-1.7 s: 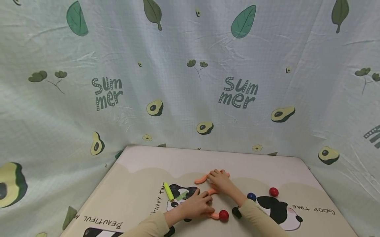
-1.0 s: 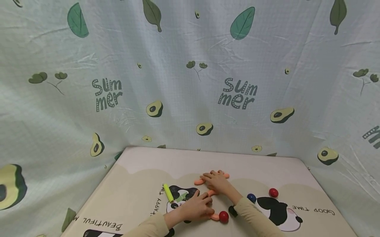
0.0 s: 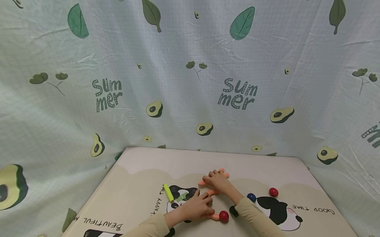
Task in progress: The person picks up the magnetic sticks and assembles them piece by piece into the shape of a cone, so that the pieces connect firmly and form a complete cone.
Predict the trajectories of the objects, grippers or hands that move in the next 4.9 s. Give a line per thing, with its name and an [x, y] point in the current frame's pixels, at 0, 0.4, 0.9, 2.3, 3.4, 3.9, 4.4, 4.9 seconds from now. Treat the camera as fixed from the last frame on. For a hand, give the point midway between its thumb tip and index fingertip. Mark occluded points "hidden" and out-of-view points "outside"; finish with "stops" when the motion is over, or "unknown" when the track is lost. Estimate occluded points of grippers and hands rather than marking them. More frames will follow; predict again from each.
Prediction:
curved orange magnetic stick: [204, 182] [205, 181] [206, 183] [218, 190] [221, 198] [222, 204] [222, 208] [222, 210]
curved orange magnetic stick: [214, 217] [214, 217] [214, 217] [214, 217] [205, 210] hidden hidden hidden
red magnetic ball: [224, 216] [224, 216] [224, 216] [224, 216] [212, 214] stops
left hand: [209, 215] [210, 214] [210, 215] [211, 215] [203, 208] [209, 215] stops
right hand: [202, 186] [205, 181] [207, 182] [218, 191] [220, 199] [221, 202] [220, 206] [219, 209]

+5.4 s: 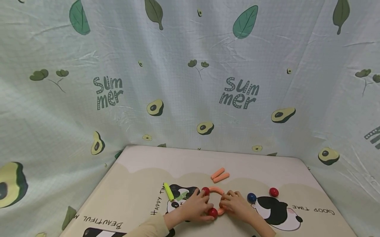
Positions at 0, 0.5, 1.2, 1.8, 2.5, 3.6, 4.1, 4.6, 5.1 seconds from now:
red magnetic ball: [213, 213] [213, 214] [213, 214] [213, 214] [213, 214] [209, 213] [204, 210] stops
left hand: [210, 214] [213, 214] [212, 213] [212, 214] [213, 214] [208, 212] [203, 210] stops
right hand: [219, 210] [220, 210] [221, 209] [228, 204] [241, 194] [268, 194] stops

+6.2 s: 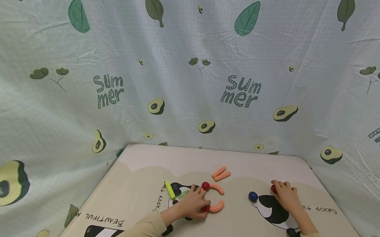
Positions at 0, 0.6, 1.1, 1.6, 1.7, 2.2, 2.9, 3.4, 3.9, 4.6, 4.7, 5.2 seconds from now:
red magnetic ball: [275, 188] [270, 187] [263, 186] [256, 187] [254, 188] [245, 191] [232, 192] [229, 194] [227, 196] [224, 201] stops
left hand: [206, 209] [208, 212] [211, 210] [214, 209] [214, 209] [216, 209] [216, 208] [216, 209] [215, 210] stops
right hand: [271, 189] [266, 188] [258, 186] [250, 187] [249, 188] [240, 191] [228, 193] [225, 194] [223, 197] [221, 202] stops

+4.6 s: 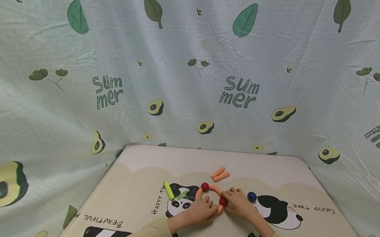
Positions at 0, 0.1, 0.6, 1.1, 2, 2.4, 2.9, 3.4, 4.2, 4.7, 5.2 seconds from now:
curved orange magnetic stick: [220, 210] [220, 210] [220, 211] [220, 211] [220, 211] [218, 211] [214, 212] [214, 213] [213, 211] [211, 209] [209, 208]
curved orange magnetic stick: [216, 189] [216, 189] [216, 189] [216, 189] [215, 188] [218, 189] [221, 192] [222, 193] [224, 195] [226, 197] [225, 201]
curved orange magnetic stick: [198, 194] [198, 194] [199, 194] [199, 194] [199, 193] [200, 191] [204, 188] [205, 189] [208, 187] [211, 187] [212, 186]
red magnetic ball: [205, 187] [205, 187] [205, 187] [205, 187] [205, 187] [209, 185] [213, 185] [214, 186] [218, 187] [221, 189] [223, 190]
red magnetic ball: [223, 201] [223, 202] [224, 204] [223, 204] [224, 203] [223, 205] [221, 209] [221, 209] [220, 209] [218, 209] [217, 210]
left hand: [213, 212] [213, 212] [214, 213] [215, 213] [215, 212] [214, 212] [209, 213] [211, 212] [210, 210] [208, 208] [204, 205]
right hand: [220, 202] [220, 203] [221, 204] [221, 194] [217, 193] [218, 194] [220, 199] [221, 201] [221, 204] stops

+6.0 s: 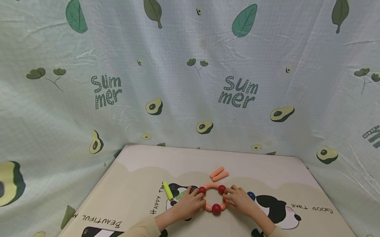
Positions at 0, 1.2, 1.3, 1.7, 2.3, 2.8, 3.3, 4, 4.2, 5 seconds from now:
lime green magnetic stick: [168, 191] [168, 191] [168, 191] [168, 192] [170, 193] [171, 193] [175, 192] [182, 190] [186, 190] [197, 191]
left hand: [201, 206] [180, 196] [178, 194] [172, 194] [170, 195] [169, 193] [171, 193] [178, 190] [182, 191] [193, 192]

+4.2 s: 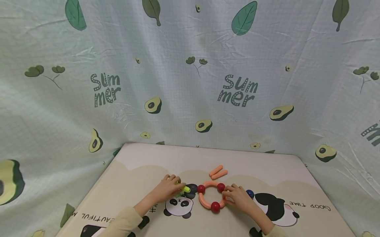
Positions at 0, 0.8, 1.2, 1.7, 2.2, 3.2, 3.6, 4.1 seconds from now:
lime green magnetic stick: [185, 188] [195, 189] [201, 188] [202, 180] stops
left hand: [181, 189] [192, 190] [199, 189] [202, 181] stops

